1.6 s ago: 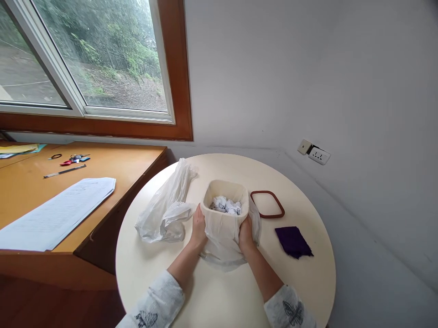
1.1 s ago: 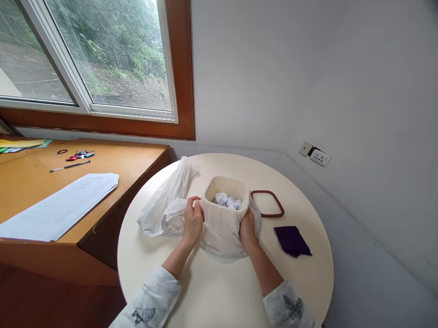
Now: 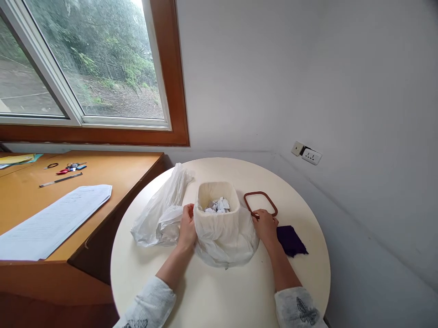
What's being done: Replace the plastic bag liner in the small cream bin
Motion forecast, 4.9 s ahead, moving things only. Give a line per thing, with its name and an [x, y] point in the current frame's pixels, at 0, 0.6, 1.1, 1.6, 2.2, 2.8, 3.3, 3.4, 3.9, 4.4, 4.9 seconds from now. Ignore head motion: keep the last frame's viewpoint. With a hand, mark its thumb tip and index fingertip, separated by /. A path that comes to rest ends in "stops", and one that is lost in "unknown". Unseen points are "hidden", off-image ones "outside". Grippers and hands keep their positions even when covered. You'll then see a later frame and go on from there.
brown bin rim ring: [261, 204] [254, 179] [210, 177] [211, 176] [211, 184] [215, 194] stops
left hand: [202, 214]/[198, 206] [178, 194]/[177, 190] [180, 158]/[189, 158] [194, 168]/[194, 162] [197, 174]/[197, 173] [199, 184]/[202, 176] [199, 185]/[203, 181] stops
right hand: [255, 218]/[252, 215] [262, 192]/[259, 188] [237, 187]/[231, 190] [237, 181]/[230, 183] [238, 179]/[229, 178] [239, 180]/[231, 175] [233, 187]/[229, 180] [234, 188]/[229, 182] [235, 189]/[229, 189] [237, 189]/[233, 193] [235, 188]/[231, 192]

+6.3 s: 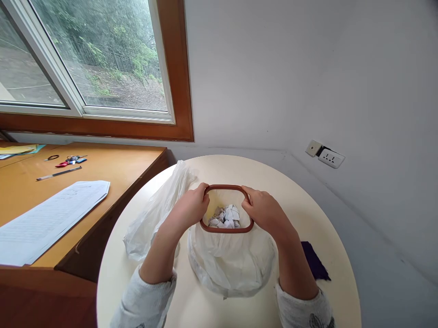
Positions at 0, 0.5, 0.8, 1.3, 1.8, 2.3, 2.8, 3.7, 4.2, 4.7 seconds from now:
small cream bin: [226, 223] [226, 223] [227, 223] [226, 225] [224, 218] [225, 211] [221, 192] [209, 175] stops
white plastic liner with crumpled paper: [229, 248] [229, 248] [229, 247] [229, 247] [228, 240] [224, 223] [221, 202] [209, 182] stops
brown bin rim ring: [227, 209] [227, 209] [227, 208] [227, 211] [224, 205] [224, 199] [220, 179] [208, 160] stops
purple folded cloth: [310, 261] [310, 261] [310, 261] [310, 261] [310, 261] [310, 261] [310, 261] [296, 263] [209, 227] [199, 223]
left hand: [208, 194]/[210, 194] [206, 196]/[208, 195] [205, 197]/[208, 195] [202, 195]/[207, 190] [210, 218]/[209, 219] [224, 222]/[222, 213] [217, 194]/[220, 194] [198, 191]/[201, 180] [163, 242]/[173, 236] [188, 298]/[198, 258]
right hand: [250, 201]/[243, 200] [248, 201]/[241, 190] [248, 201]/[242, 188] [248, 196]/[254, 205] [252, 194]/[256, 202] [251, 198]/[254, 205] [250, 204]/[247, 206] [279, 268]/[281, 245] [193, 230]/[203, 217] [227, 255]/[226, 227]

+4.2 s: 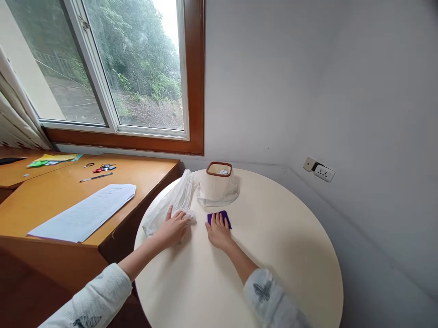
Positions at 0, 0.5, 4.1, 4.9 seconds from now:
left hand: [184, 228]/[191, 225] [205, 264]/[212, 237] unknown
right hand: [207, 222]/[214, 214] [233, 238]/[233, 220] [260, 259]/[252, 254] [260, 260]/[253, 256]

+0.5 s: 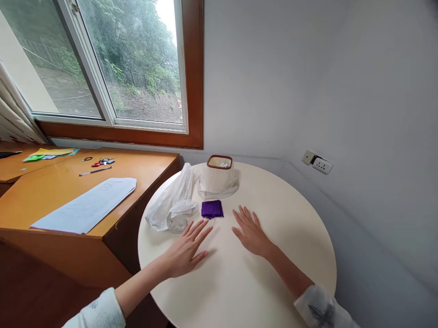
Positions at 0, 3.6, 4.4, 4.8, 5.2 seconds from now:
right hand: [234, 227]/[233, 210] [259, 246]/[251, 242] [259, 247]/[253, 244] [260, 248]/[260, 254] [230, 183]/[230, 186]

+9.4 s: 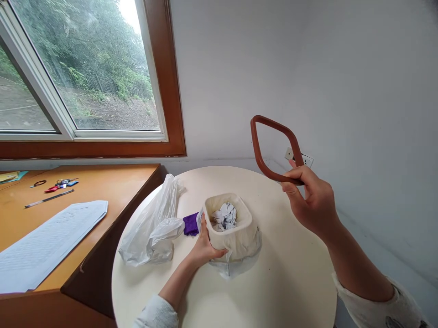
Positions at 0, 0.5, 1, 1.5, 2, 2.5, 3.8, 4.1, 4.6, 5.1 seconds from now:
small cream bin: hidden hidden [227, 226] [228, 225] [229, 223] hidden [223, 197] stops
white plastic liner with crumpled paper: hidden hidden [230, 239] [232, 238] [230, 234] hidden [223, 206] stops
brown bin rim ring: [277, 150] [272, 189] [275, 218] [276, 218] [276, 218] [276, 219] [222, 183] [224, 183] [224, 183] [225, 179]
right hand: [284, 182]/[284, 188] [276, 205]/[272, 204] [276, 230]/[271, 231] [277, 231]/[272, 228] [276, 233]/[274, 229] [276, 234]/[274, 230] [238, 199]/[233, 187] [262, 256]/[252, 232] [261, 231]/[251, 223] [235, 186]/[232, 188]

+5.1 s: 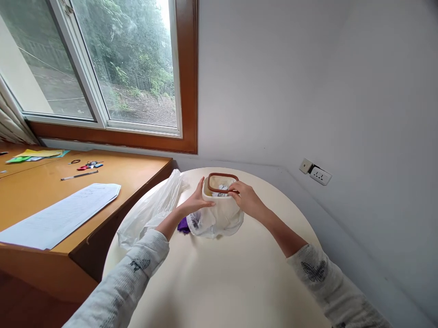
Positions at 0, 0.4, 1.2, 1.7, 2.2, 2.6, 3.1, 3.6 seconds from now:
white plastic liner with crumpled paper: [216, 212] [219, 212] [216, 203] [214, 198] [221, 173] [222, 164] [222, 175] [224, 170]
brown bin rim ring: [223, 183] [268, 208] [273, 238] stops
left hand: [217, 202]/[205, 175] [209, 217]/[198, 190] unknown
right hand: [231, 192]/[227, 193] [276, 223]/[272, 224] [266, 224]/[263, 228] [238, 201]/[239, 199] [272, 163]/[276, 164] [283, 149]/[284, 148] [258, 155]/[256, 157] [243, 155]/[241, 154]

